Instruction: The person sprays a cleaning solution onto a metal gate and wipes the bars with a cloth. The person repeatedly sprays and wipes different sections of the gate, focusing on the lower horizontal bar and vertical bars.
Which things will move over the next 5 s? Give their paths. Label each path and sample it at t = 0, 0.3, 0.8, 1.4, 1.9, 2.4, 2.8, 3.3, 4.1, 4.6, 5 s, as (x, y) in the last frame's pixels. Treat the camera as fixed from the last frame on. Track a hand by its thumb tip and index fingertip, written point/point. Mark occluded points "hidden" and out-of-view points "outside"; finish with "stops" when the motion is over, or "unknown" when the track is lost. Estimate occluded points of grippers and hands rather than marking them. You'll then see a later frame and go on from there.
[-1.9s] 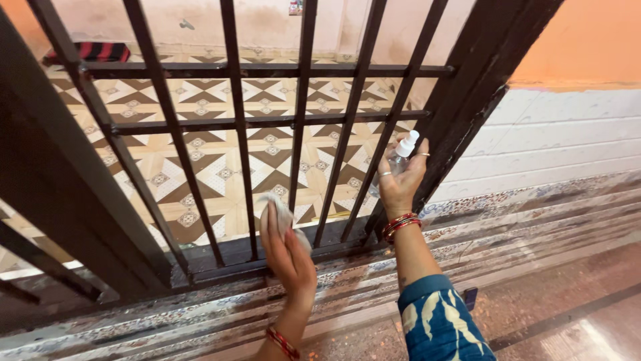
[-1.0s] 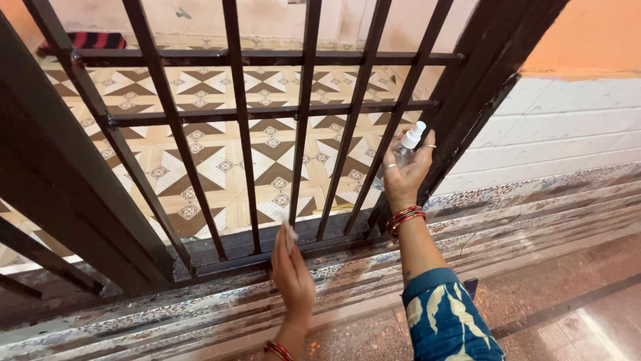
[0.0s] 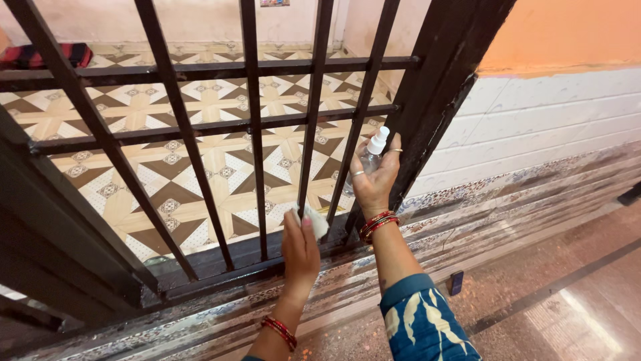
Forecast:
white cleaning cloth: (311, 221) (302, 230) (344, 185) (338, 214) (300, 236) (320, 170) (312, 214) (291, 253) (275, 226) (254, 262) (211, 175)
left hand: (305, 215)/(308, 214) (298, 244)/(295, 230) (343, 201)/(336, 173) (332, 215)/(331, 202) (297, 248)/(307, 240) (315, 172)/(302, 154) (305, 212)/(304, 207) (287, 249)/(289, 239) (271, 230)/(267, 218) (253, 266)/(255, 251) (212, 196)/(201, 173)

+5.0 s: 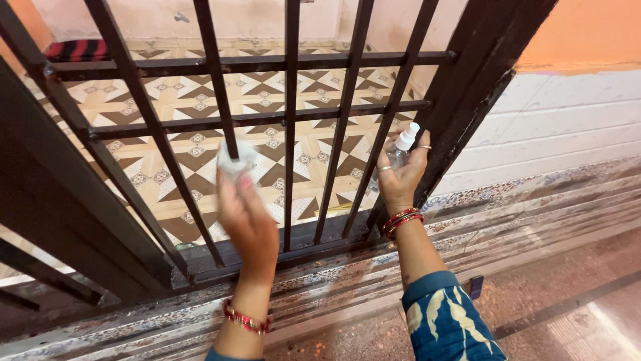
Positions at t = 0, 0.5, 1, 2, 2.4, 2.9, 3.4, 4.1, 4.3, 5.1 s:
white cleaning cloth: (237, 160) (255, 210) (245, 249) (214, 219) (219, 241) (55, 219) (159, 212) (168, 258) (171, 181) (204, 243)
left hand: (238, 180)/(228, 158) (252, 213)/(250, 209) (247, 258)/(251, 250) (209, 222)/(212, 223) (219, 254)/(223, 258) (88, 226)/(82, 207) (156, 221)/(151, 214) (185, 263)/(176, 249) (193, 198)/(168, 172) (212, 261)/(211, 252)

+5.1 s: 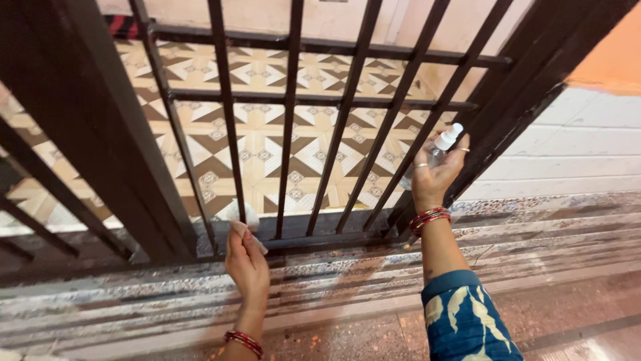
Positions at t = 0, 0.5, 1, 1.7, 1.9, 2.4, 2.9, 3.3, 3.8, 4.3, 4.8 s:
white cleaning cloth: (240, 217) (288, 142) (291, 180) (314, 198) (348, 150) (328, 192) (328, 230) (392, 158) (367, 200) (315, 236) (186, 132)
left hand: (247, 235)/(246, 227) (292, 161)/(296, 148) (292, 185)/(295, 186) (323, 212)/(316, 194) (347, 162)/(334, 137) (330, 195)/(328, 196) (333, 240)/(328, 222) (383, 160)/(377, 143) (364, 195)/(364, 198) (313, 243)/(321, 239) (186, 133)/(179, 122)

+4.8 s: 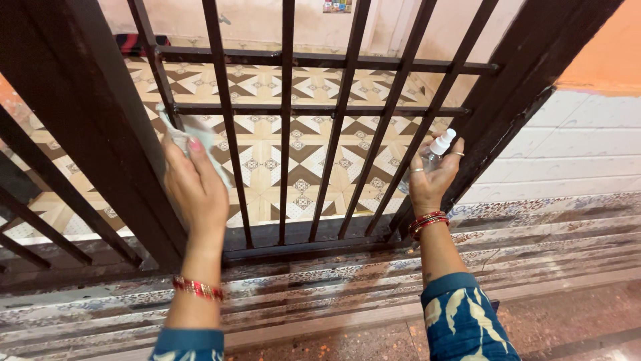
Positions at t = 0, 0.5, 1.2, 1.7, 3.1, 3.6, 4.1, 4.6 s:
white cleaning cloth: (192, 140) (195, 140) (189, 140) (192, 137) (211, 211) (244, 193) (243, 154) (258, 232)
small clear spray bottle: (431, 158) (433, 161) (369, 242) (441, 206) (453, 160) stops
left hand: (192, 141)/(186, 132) (194, 140)/(190, 139) (188, 140)/(182, 138) (189, 140)/(183, 136) (211, 220)/(204, 208) (261, 205)/(228, 181) (242, 154)/(242, 140) (257, 235)/(253, 227)
right hand: (413, 150)/(434, 136) (418, 157)/(455, 129) (351, 237)/(371, 214) (428, 186)/(459, 168) (432, 143)/(453, 133) stops

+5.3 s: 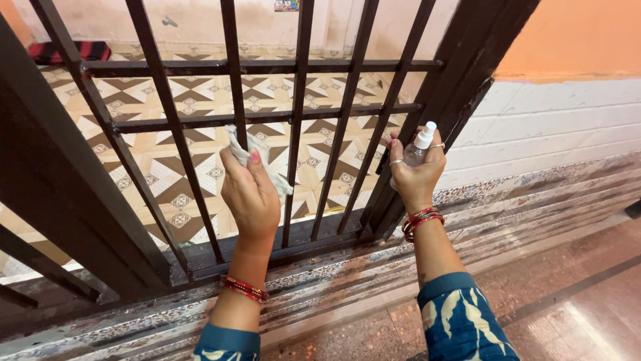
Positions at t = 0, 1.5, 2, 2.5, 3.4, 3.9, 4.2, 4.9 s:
white cleaning cloth: (256, 158) (303, 172) (296, 229) (309, 218) (328, 220) (355, 192) (370, 184) (352, 224)
left hand: (251, 150)/(253, 148) (298, 164)/(298, 163) (292, 222)/(293, 226) (312, 224)/(308, 207) (324, 216)/(324, 216) (355, 198)/(346, 176) (368, 176)/(363, 171) (350, 218)/(344, 213)

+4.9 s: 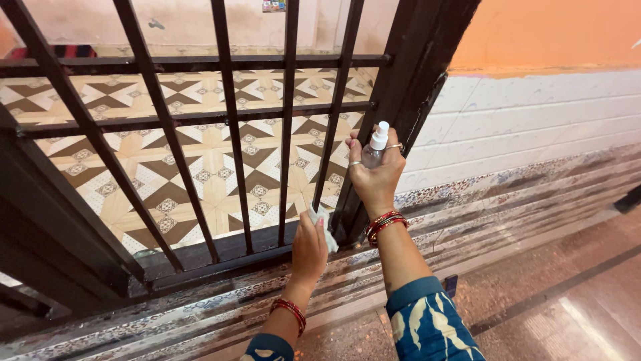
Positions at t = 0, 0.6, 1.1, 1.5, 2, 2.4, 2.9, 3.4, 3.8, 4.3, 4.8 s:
white cleaning cloth: (322, 225) (255, 252) (59, 158) (58, 157) (59, 160) (62, 158) (63, 158) (58, 161) (93, 217) (125, 267) (174, 253)
small clear spray bottle: (372, 154) (376, 151) (376, 151) (358, 182) (220, 262) (301, 231) (363, 149) (362, 148) (352, 151) (353, 151) (355, 157)
left hand: (320, 219)/(315, 214) (254, 261)/(256, 245) (54, 153)/(26, 137) (62, 157)/(49, 141) (62, 162)/(60, 153) (68, 161)/(62, 153) (68, 159)/(65, 154) (64, 161)/(60, 155) (96, 222)/(95, 213) (136, 271)/(141, 266) (161, 249)/(156, 234)
right hand: (353, 140)/(366, 129) (355, 137)/(370, 126) (355, 136)/(369, 129) (344, 173)/(377, 146) (203, 256)/(201, 239) (286, 215)/(304, 195) (345, 129)/(368, 109) (348, 138)/(363, 114) (339, 140)/(361, 116) (339, 144)/(371, 112) (337, 146)/(365, 109)

